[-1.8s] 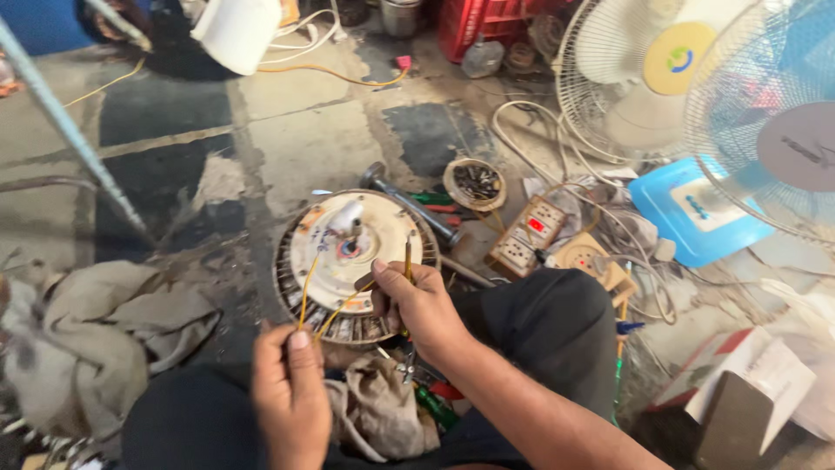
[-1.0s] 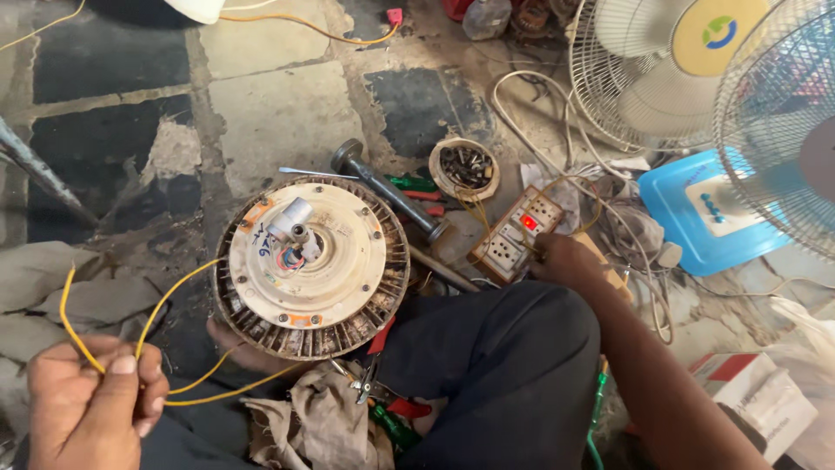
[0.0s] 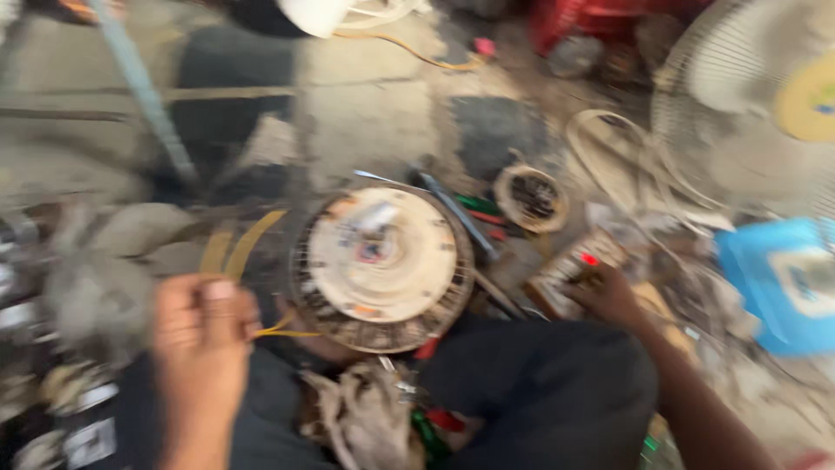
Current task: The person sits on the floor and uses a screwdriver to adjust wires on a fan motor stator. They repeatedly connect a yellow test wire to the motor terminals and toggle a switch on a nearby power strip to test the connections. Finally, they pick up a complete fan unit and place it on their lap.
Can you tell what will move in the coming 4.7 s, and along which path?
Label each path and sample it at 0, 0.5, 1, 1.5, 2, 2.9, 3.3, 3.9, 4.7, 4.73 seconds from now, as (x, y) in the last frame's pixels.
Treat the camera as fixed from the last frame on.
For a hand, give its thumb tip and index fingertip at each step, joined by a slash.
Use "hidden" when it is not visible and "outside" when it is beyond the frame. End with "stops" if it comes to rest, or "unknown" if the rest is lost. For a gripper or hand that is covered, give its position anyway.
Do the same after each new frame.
yellow test wire pair: (224, 268) (206, 266) (241, 337) (188, 310) (202, 258) (207, 256) (198, 265) (216, 268) (283, 277) (289, 282)
yellow tester screwdriver: (590, 263) (579, 262) (301, 339) (440, 268) (413, 203) (423, 207) (431, 248) (415, 267) stops
left hand: (221, 285)/(220, 288) (201, 270)/(217, 274) (243, 350)/(246, 351) (187, 321)/(203, 328) (196, 264)/(199, 262) (205, 259)/(210, 259) (197, 266)/(193, 260) (211, 271)/(209, 274) (281, 288)/(276, 281) (286, 291)/(282, 285)
right hand: (559, 289)/(570, 285) (566, 270)/(574, 250) (257, 347)/(259, 349) (428, 293)/(426, 265) (439, 207)/(415, 187) (446, 208)/(420, 197) (439, 263)/(443, 249) (425, 266)/(414, 288) (424, 251)/(413, 283) (429, 254)/(417, 286)

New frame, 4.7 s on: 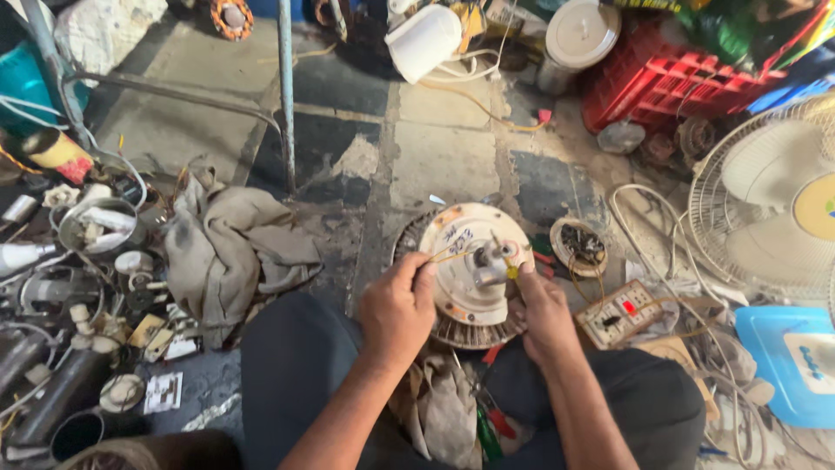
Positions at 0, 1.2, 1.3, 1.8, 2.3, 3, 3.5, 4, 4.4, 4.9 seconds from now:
yellow test wire pair: (434, 258) (492, 280) (493, 278) (492, 279) (483, 282) (476, 291) (480, 288) stops
yellow tester screwdriver: (510, 269) (553, 300) (554, 302) (553, 303) (544, 304) (534, 308) (538, 308) stops
round cream ceiling fan motor: (476, 264) (490, 288) (490, 289) (490, 290) (489, 295) (482, 304) (486, 301) stops
left hand: (431, 265)/(426, 261) (478, 294)/(481, 276) (476, 295)/(483, 274) (484, 289)/(481, 274) (479, 290)/(472, 281) (468, 302)/(464, 295) (474, 297)/(469, 291) stops
right hand: (528, 263)/(513, 289) (580, 297)/(560, 323) (580, 298)/(558, 326) (581, 298)/(559, 324) (572, 299)/(551, 326) (558, 302)/(538, 328) stops

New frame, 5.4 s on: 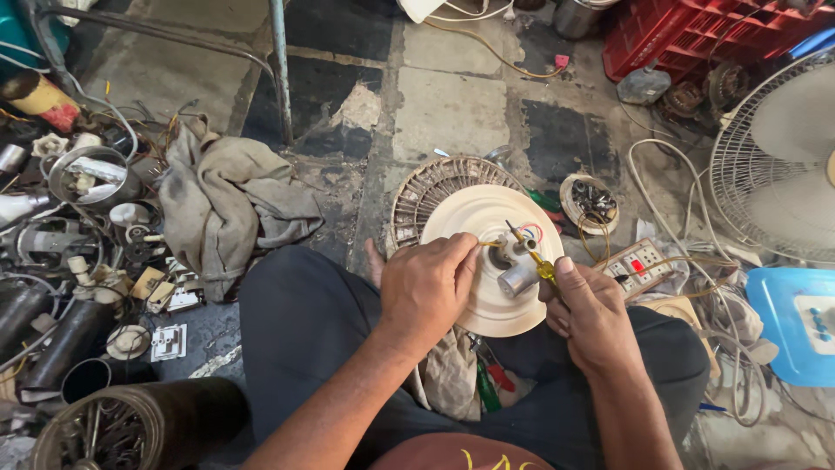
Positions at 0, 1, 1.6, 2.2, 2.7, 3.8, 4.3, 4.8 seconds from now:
yellow test wire pair: (484, 243) (345, 213) (387, 192) (364, 202) (309, 204) (288, 189) (297, 189) (297, 189)
yellow tester screwdriver: (543, 268) (525, 269) (511, 232) (576, 255) (652, 280) (672, 295) hidden hidden
round cream ceiling fan motor: (492, 260) (475, 266) (465, 238) (469, 225) (473, 226) (473, 226) (470, 229) (488, 230)
left hand: (475, 253)/(470, 244) (345, 219)/(358, 227) (390, 190)/(400, 192) (388, 190)/(394, 196) (336, 200)/(344, 206) (400, 217)/(368, 184) (429, 201)/(412, 203) (429, 217)/(431, 199)
right hand: (567, 261)/(545, 295) (548, 266)/(527, 295) (530, 226)/(512, 253) (564, 261)/(567, 253) (618, 285)/(630, 281) (659, 289)/(663, 286) (532, 286)/(532, 274) (562, 267)/(546, 254)

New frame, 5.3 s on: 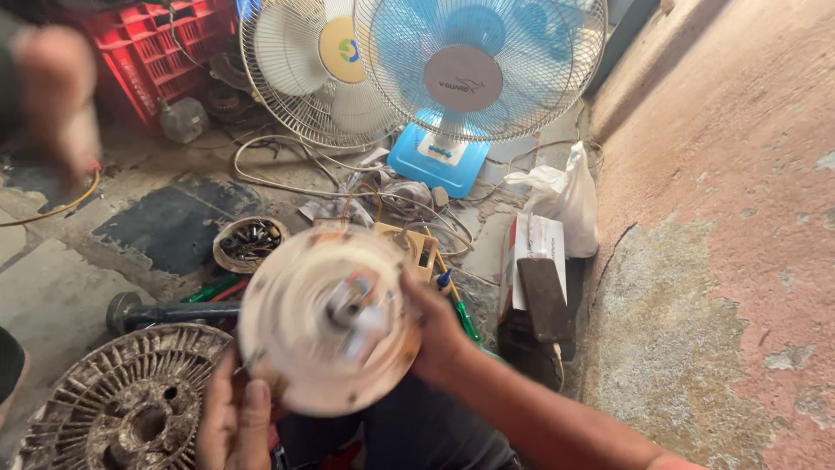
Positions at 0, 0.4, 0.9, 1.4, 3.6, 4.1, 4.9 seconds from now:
round cream ceiling fan motor: (331, 320) (405, 276) (283, 356) (254, 313) (93, 124) stops
cream wall fan with yellow bracket: (326, 59) (326, 59) (326, 59) (326, 59) (301, 27) (294, 29) (278, 45)
left hand: (252, 393)/(241, 353) (289, 384)/(278, 365) (202, 374)/(213, 352) (181, 321)/(225, 314) unknown
right hand: (408, 275)/(371, 277) (461, 251)/(432, 243) (329, 336)/(311, 289) (286, 288)/(260, 261) (266, 46)/outside (240, 51)/(227, 3) (267, 139)/(234, 89)

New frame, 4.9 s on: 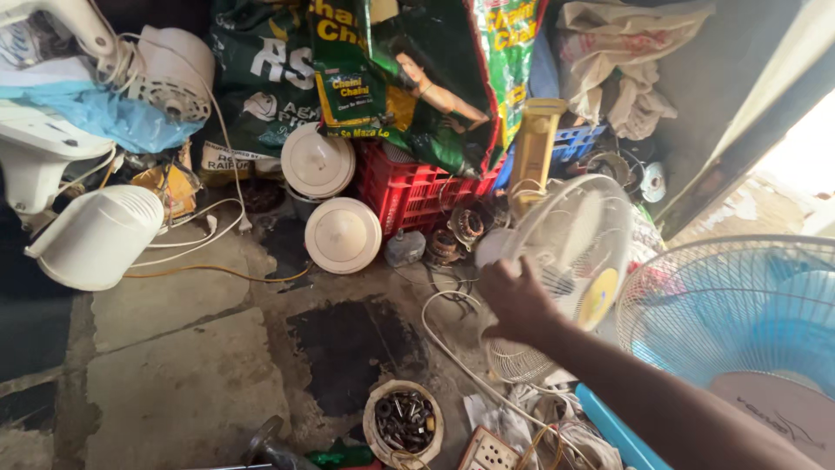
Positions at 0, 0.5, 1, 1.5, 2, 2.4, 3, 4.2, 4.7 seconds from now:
cream wall fan with yellow bracket: (558, 272) (573, 271) (554, 275) (546, 281) (554, 244) (536, 323) hidden outside outside
left hand: (360, 452)/(352, 407) (575, 256)/(521, 185) (537, 258)/(494, 196) (525, 284)/(493, 223) (566, 237)/(544, 150) (408, 451)/(391, 186) unknown
right hand: (487, 340)/(484, 280) (464, 365)/(450, 321) (550, 352)/(573, 346) (606, 324)/(577, 332) (579, 317)/(545, 316) (543, 326)/(501, 296) outside/(480, 455) outside outside

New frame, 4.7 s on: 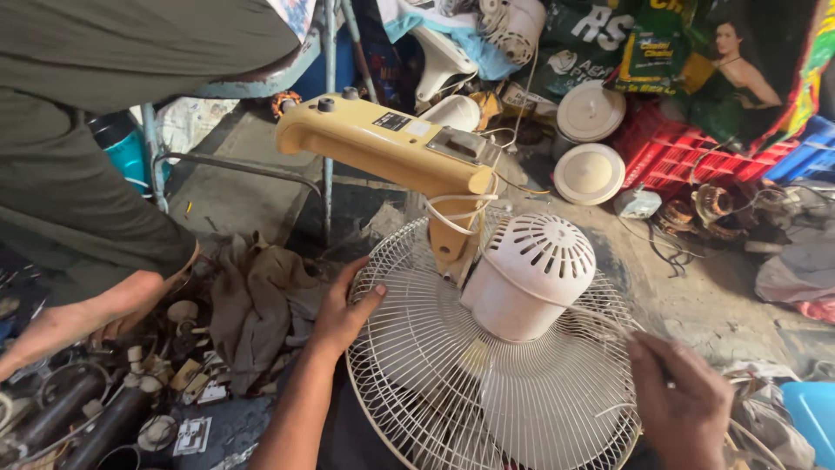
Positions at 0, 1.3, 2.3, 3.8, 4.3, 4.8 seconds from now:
cream wall fan with yellow bracket: (502, 313) (510, 310) (502, 316) (504, 318) (499, 320) (519, 318)
left hand: (381, 289)/(368, 260) (425, 338)/(403, 323) (461, 392)/(441, 395) (467, 180)/(461, 171) (362, 205)/(407, 177) (418, 272)/(392, 230)
right hand: (633, 345)/(638, 332) outside outside/(639, 438) (521, 342)/(569, 301) (511, 340)/(560, 292) (517, 345)/(562, 296)

